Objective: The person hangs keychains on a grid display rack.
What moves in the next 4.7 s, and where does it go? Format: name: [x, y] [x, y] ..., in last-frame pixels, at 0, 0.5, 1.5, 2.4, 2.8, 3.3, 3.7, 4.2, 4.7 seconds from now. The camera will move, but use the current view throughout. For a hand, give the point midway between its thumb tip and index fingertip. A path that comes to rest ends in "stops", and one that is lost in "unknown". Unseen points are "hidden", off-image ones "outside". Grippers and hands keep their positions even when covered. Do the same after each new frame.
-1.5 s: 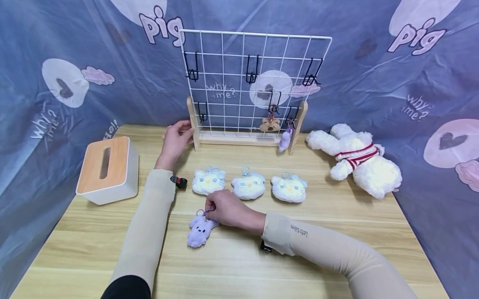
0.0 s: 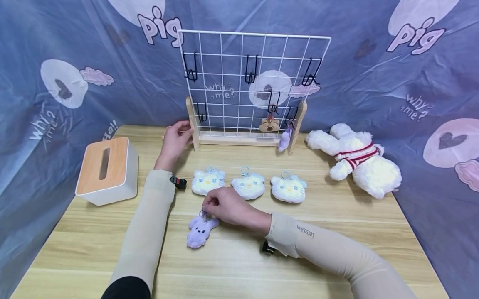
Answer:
purple plush bunny keychain: [199, 232] [201, 231] [202, 220] [203, 214] [203, 205] [202, 191] [205, 175] [208, 161] [204, 149]
right hand: [208, 212] [203, 210] [204, 204] [203, 200] [202, 193] [202, 176] [206, 158] [206, 142] [206, 131]

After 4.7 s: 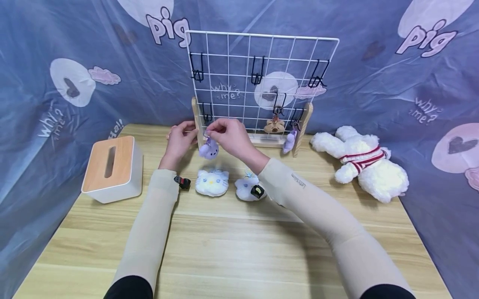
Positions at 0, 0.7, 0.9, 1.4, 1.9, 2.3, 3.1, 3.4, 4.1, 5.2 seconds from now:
purple plush bunny keychain: [209, 149] [206, 140] [206, 139] [208, 136] stops
right hand: [211, 131] [209, 122] [210, 121] [212, 117] [213, 115] [213, 116] [217, 118] [220, 118] [240, 129] [293, 154]

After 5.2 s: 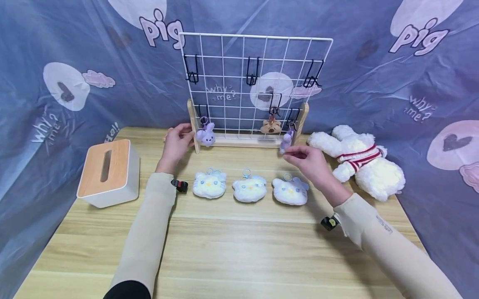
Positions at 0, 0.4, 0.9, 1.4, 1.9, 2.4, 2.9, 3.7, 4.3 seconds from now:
right hand: [290, 154] [293, 164] [294, 172] [293, 176] [293, 177] [293, 178] [294, 177] [295, 175] [303, 166]

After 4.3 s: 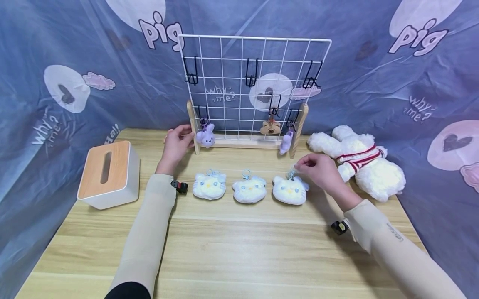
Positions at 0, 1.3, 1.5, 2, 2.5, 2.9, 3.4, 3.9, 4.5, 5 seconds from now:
white plush cat keychain: [290, 191] [295, 171] [296, 169] [298, 152] [304, 143] [311, 133] [312, 120] [311, 115] [306, 112] [304, 111]
right hand: [302, 167] [311, 156] [311, 152] [319, 134] [325, 118] [330, 103] [333, 89] [332, 83] [325, 81] [322, 79]

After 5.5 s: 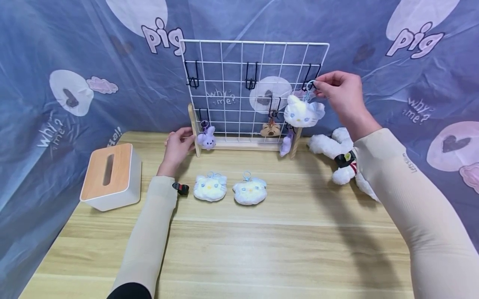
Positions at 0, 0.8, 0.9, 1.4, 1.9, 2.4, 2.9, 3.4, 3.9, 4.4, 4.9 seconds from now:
right hand: [320, 79] [324, 84] [325, 85] [321, 92] [290, 117] [272, 141] [259, 154] [254, 161] [251, 166] [251, 173] [251, 175]

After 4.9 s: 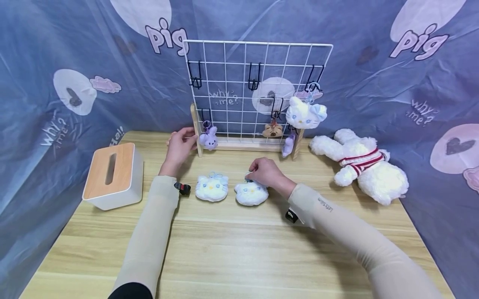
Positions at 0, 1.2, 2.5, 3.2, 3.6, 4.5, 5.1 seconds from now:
white plush cat keychain: [251, 194] [252, 193] [252, 193] [251, 193] [250, 193] [249, 175] [249, 160]
right hand: [253, 176] [253, 178] [252, 170] [252, 169] [250, 169] [255, 161] [254, 141]

